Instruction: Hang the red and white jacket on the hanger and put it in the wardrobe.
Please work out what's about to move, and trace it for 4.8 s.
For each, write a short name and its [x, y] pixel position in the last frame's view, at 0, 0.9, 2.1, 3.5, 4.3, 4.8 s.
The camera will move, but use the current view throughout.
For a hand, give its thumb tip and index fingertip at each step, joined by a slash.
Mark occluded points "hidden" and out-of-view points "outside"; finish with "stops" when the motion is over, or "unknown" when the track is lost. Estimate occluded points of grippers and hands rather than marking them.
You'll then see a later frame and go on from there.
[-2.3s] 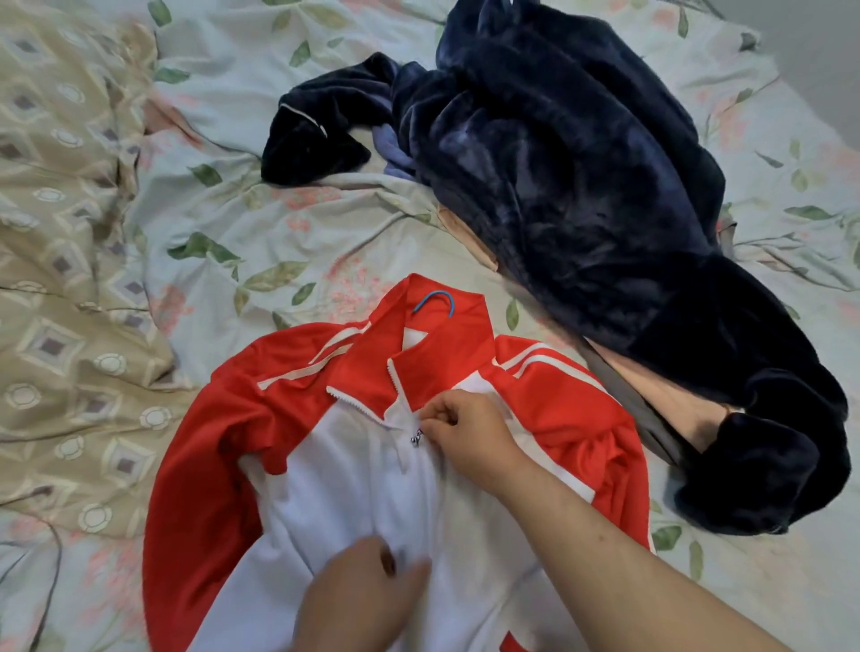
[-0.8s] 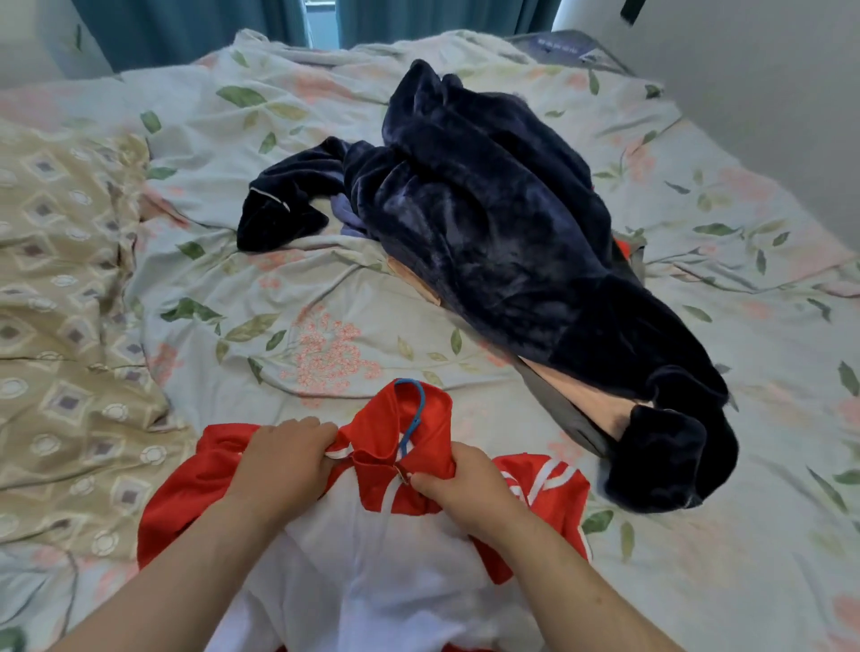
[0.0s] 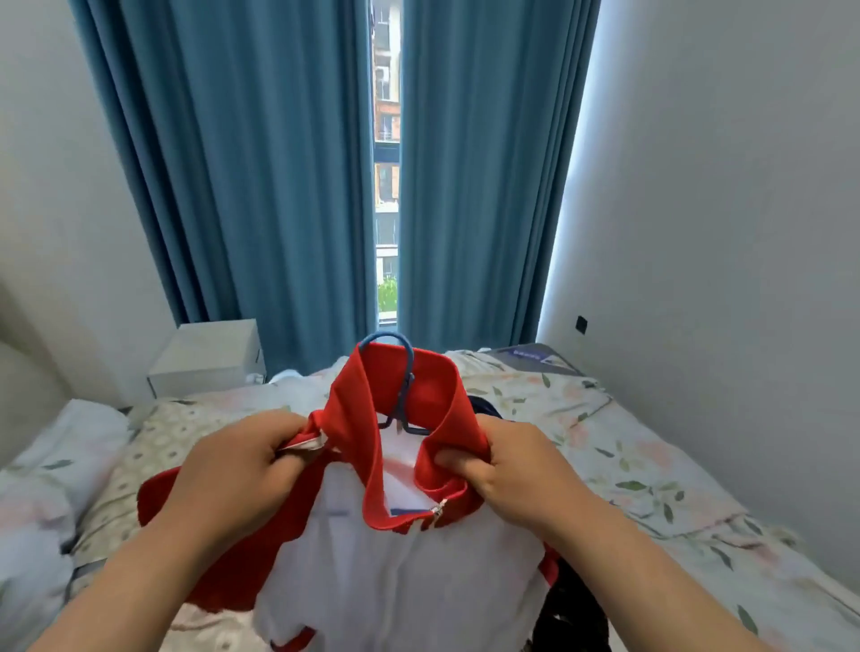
red and white jacket: [390, 551] [371, 322] [480, 269] hidden hidden hidden
blue clothes hanger: [404, 397] [490, 116] outside hidden hidden hidden
left hand: [308, 443]/[311, 448] [79, 202]/[86, 161] outside unknown
right hand: [439, 452]/[442, 445] [508, 148]/[523, 186] outside unknown

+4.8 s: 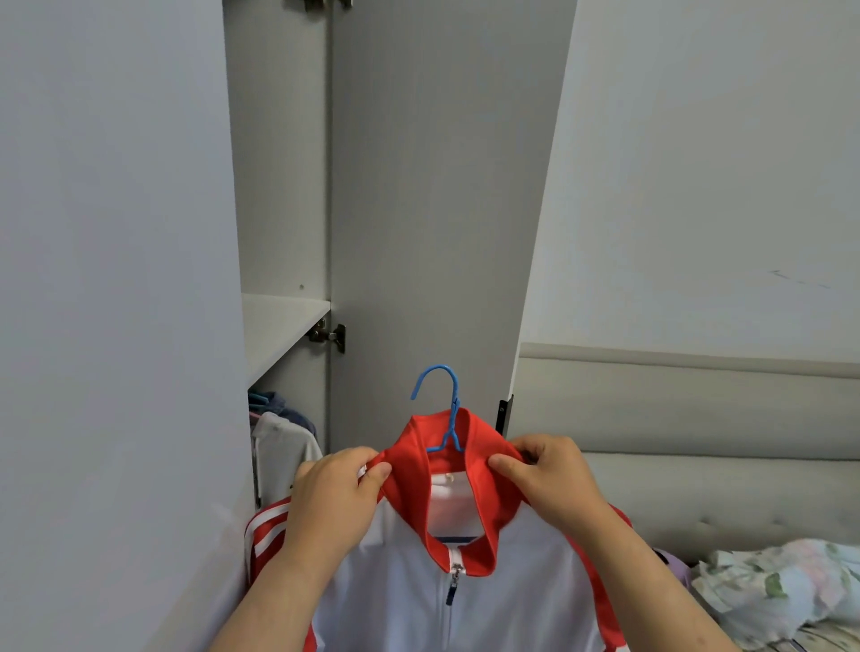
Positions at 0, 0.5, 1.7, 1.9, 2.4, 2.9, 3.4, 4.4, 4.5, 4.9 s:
red and white jacket: [443, 571] [409, 564] [305, 518] [297, 520] [256, 486] [230, 466] [200, 458] [197, 475] [200, 478] [227, 491]
blue clothes hanger: [453, 421] [413, 412] [314, 431] [314, 440] [273, 395] [248, 402] [229, 378] [211, 397] [215, 399] [211, 391]
left hand: [383, 452]/[384, 465] [350, 447]/[345, 464] [290, 466]/[261, 478] [292, 478]/[269, 489] [260, 435]/[237, 451] [202, 405]/[184, 400] [156, 399]/[142, 399] [165, 408]/[145, 396] [170, 411]/[142, 389] [269, 467]/[246, 437]
right hand: [489, 455]/[499, 474] [444, 446]/[468, 465] [345, 455]/[357, 461] [352, 468]/[367, 473] [361, 434]/[371, 451] [316, 423]/[332, 438] [289, 407]/[308, 424] [289, 426]/[280, 424] [295, 432]/[283, 429] [308, 460]/[313, 434]

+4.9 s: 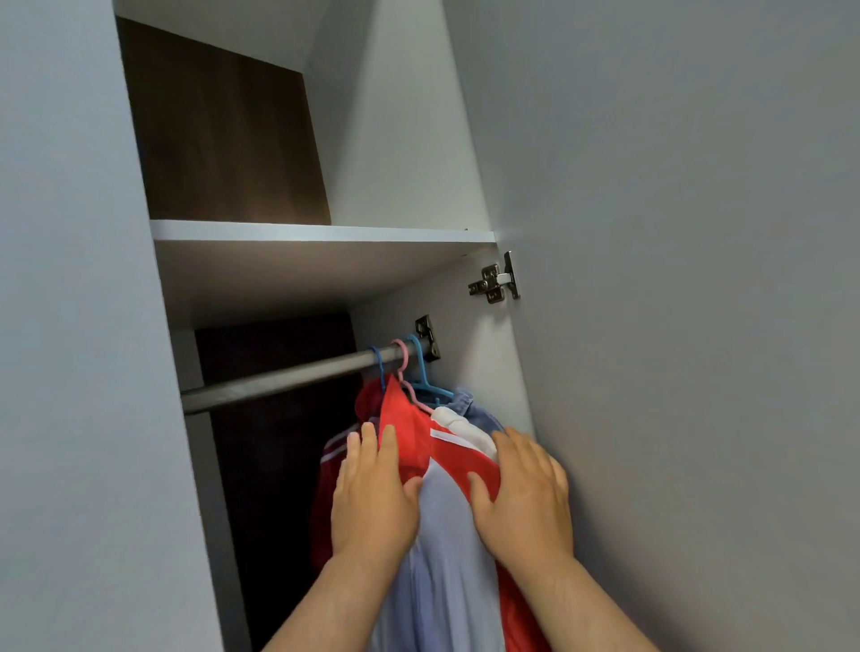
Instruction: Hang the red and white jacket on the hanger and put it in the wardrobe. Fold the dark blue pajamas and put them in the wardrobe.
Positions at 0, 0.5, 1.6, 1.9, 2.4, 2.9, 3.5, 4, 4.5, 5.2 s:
red and white jacket: [437, 531] [431, 585] [431, 585] [431, 585] [431, 585] [431, 585] hidden hidden hidden hidden
left hand: [415, 471]/[384, 418] outside/[399, 571] outside/[401, 632] outside/[386, 548] outside/[478, 526] outside unknown
right hand: [474, 476]/[491, 438] outside/[531, 566] outside/[571, 577] outside/[604, 526] outside unknown

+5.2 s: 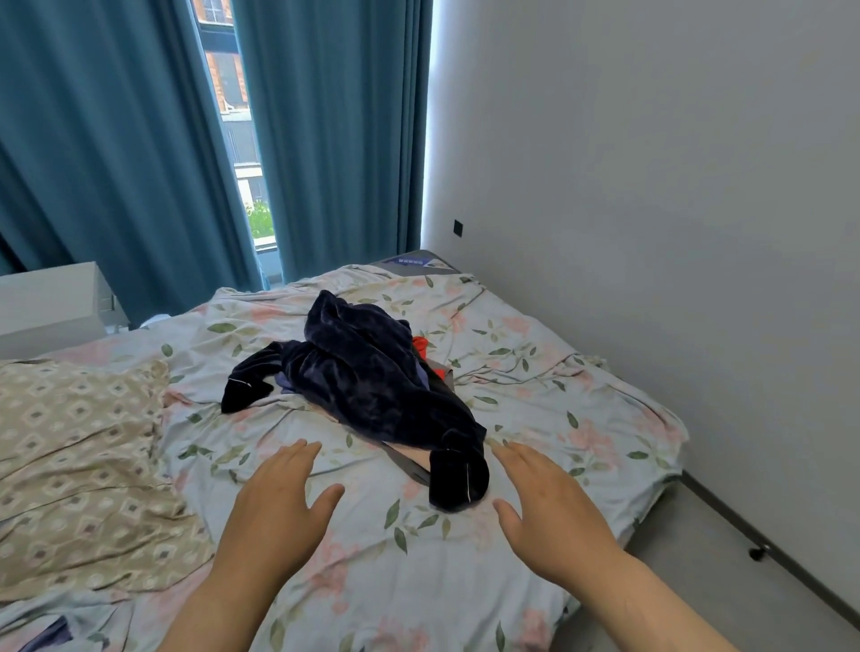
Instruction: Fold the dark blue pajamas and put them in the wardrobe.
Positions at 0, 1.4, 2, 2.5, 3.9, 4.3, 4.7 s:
dark blue velvet pajama top: [370, 376] [370, 376] [368, 383] [350, 384] [362, 441] [375, 463] [367, 468]
left hand: [339, 479]/[314, 433] [381, 396]/[371, 380] [316, 413]/[326, 398] [331, 413]/[333, 416] [326, 395]/[310, 387] [326, 426]/[337, 408] [303, 476]/[330, 468]
right hand: [493, 491]/[492, 436] [434, 406]/[430, 383] [394, 421]/[386, 419] [396, 431]/[399, 445] [431, 480]/[429, 486] [468, 540]/[459, 534] [373, 459]/[390, 433]

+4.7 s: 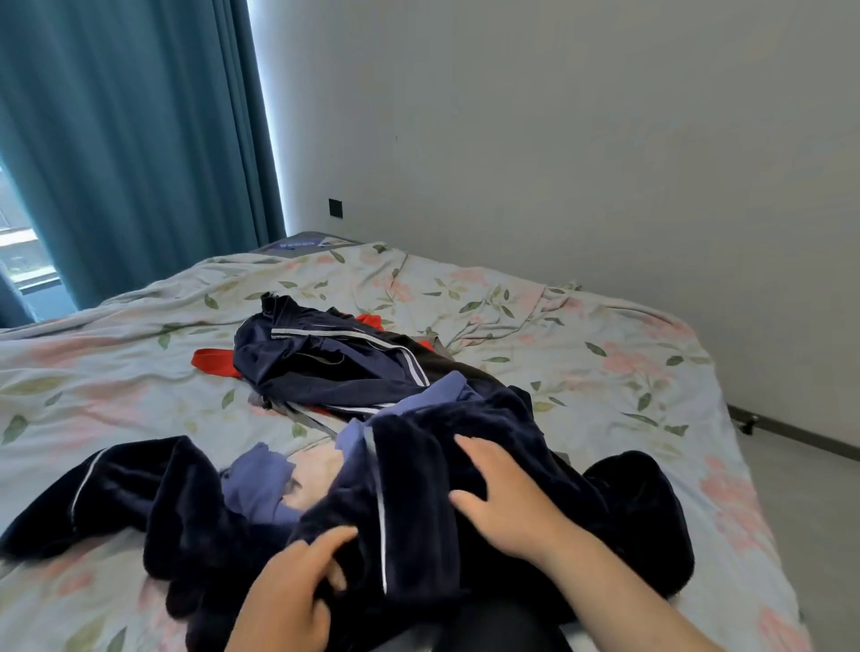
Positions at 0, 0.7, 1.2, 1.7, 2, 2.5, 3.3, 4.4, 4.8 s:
dark blue velvet pajama top: [430, 518] [456, 578] [454, 566] [431, 581] [390, 510] [406, 430] [460, 503] [486, 537] [506, 525]
left hand: [311, 608]/[369, 556] [353, 620]/[352, 583] [334, 581]/[288, 606] [360, 558]/[345, 559] [330, 398]/[352, 383] [366, 304]/[407, 232] [324, 552]/[317, 558] [373, 453]/[395, 441] [379, 427]/[403, 400]
right hand: [449, 490]/[451, 431] [417, 548]/[417, 564] [403, 596]/[414, 562] [432, 566]/[435, 548] [421, 590]/[415, 594] [487, 403]/[480, 403] [544, 555]/[527, 563] [643, 479]/[644, 487] [685, 412]/[699, 429]

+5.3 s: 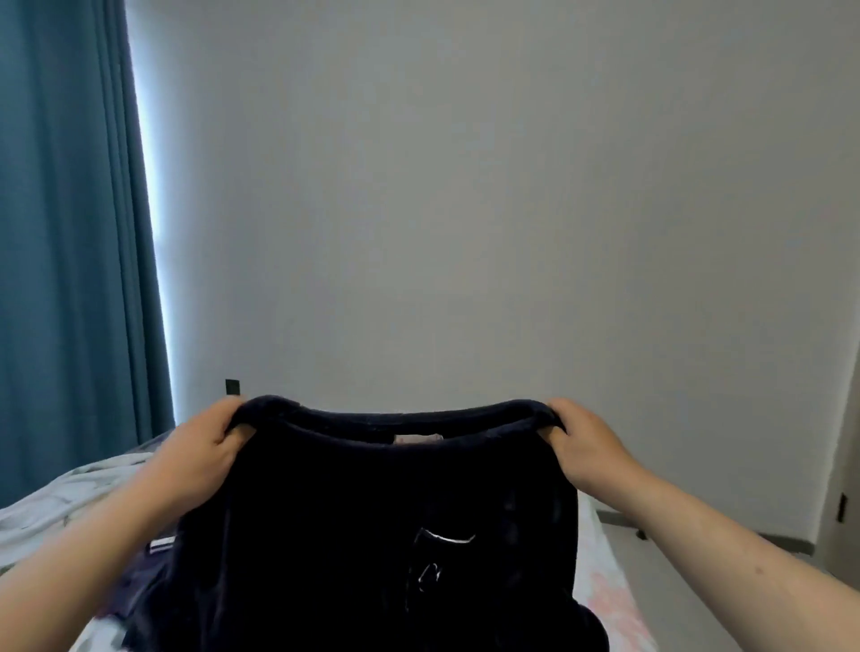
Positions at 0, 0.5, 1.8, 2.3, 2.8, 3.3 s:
dark blue velvet pajama top: [383, 544] [309, 327] [408, 593] [406, 609] [400, 585] [408, 575]
left hand: [248, 424]/[257, 429] [125, 88]/[83, 105] [322, 527]/[326, 528] [339, 553]/[323, 564] [351, 499]/[341, 504] [351, 494]/[340, 501]
right hand: [542, 423]/[539, 433] [525, 153]/[553, 174] [500, 520]/[509, 536] [488, 559]/[496, 577] [469, 507]/[480, 515] [425, 576]/[437, 554]

